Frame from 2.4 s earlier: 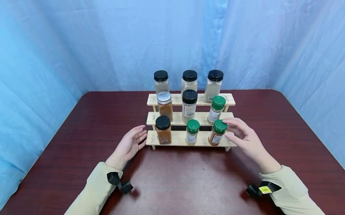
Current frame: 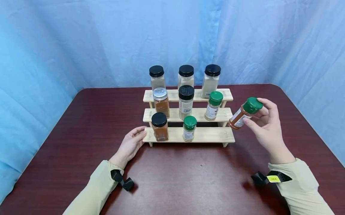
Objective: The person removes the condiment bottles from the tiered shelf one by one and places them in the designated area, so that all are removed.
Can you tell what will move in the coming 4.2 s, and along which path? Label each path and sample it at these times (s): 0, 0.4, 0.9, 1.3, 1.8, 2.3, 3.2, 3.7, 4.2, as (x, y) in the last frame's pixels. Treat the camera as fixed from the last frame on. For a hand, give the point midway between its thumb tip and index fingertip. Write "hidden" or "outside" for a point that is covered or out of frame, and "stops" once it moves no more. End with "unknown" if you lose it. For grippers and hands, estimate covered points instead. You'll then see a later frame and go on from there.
green-capped bottle of red spice: (245, 113) (246, 113) (249, 107) (245, 100) (241, 100) stops
right hand: (251, 108) (253, 108) (256, 102) (251, 95) (246, 94) stops

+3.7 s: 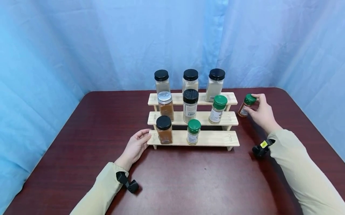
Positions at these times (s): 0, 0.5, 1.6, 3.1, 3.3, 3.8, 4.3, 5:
right hand: (250, 101) (251, 100) (245, 107) (197, 131) stops

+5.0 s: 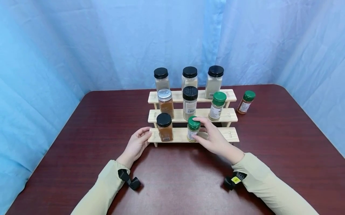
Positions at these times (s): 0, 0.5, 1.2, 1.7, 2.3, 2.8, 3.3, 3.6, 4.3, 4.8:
green-capped bottle of pale yellow spice: (193, 129) (195, 128) (208, 129) (223, 128) (242, 124) (254, 115) (258, 110) (257, 107) (260, 104) (261, 103)
right hand: (195, 127) (198, 126) (213, 128) (227, 126) (246, 120) (260, 111) (263, 105) (261, 102) (265, 101) (265, 100)

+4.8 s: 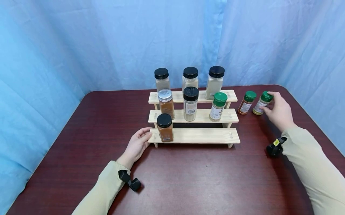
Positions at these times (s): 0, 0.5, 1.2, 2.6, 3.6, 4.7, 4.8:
right hand: (267, 100) (267, 99) (272, 98) (240, 109) (189, 125) (173, 130) (172, 130)

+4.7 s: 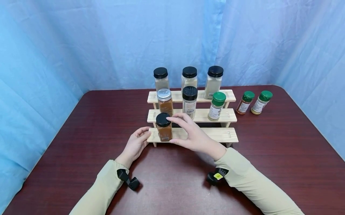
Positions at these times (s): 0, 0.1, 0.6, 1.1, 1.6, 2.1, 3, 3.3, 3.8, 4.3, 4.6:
black-lidded square jar of orange-brown spice: (164, 127) (164, 127) (164, 128) (164, 127) (164, 127) (164, 128) (171, 132) (177, 134) (193, 136) (221, 133) (232, 132)
right hand: (172, 129) (171, 130) (171, 129) (170, 127) (170, 127) (170, 127) (177, 131) (184, 134) (200, 136) (228, 133) (240, 131)

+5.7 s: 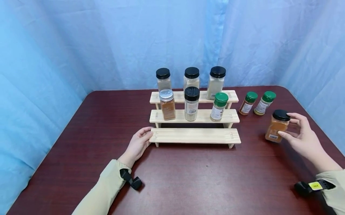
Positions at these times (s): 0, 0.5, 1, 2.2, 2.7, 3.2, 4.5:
black-lidded square jar of orange-brown spice: (277, 127) (286, 122) (288, 119) (286, 110) (285, 107) (285, 105) (284, 103)
right hand: (285, 122) (294, 117) (296, 115) (295, 106) (295, 103) (295, 101) (299, 99)

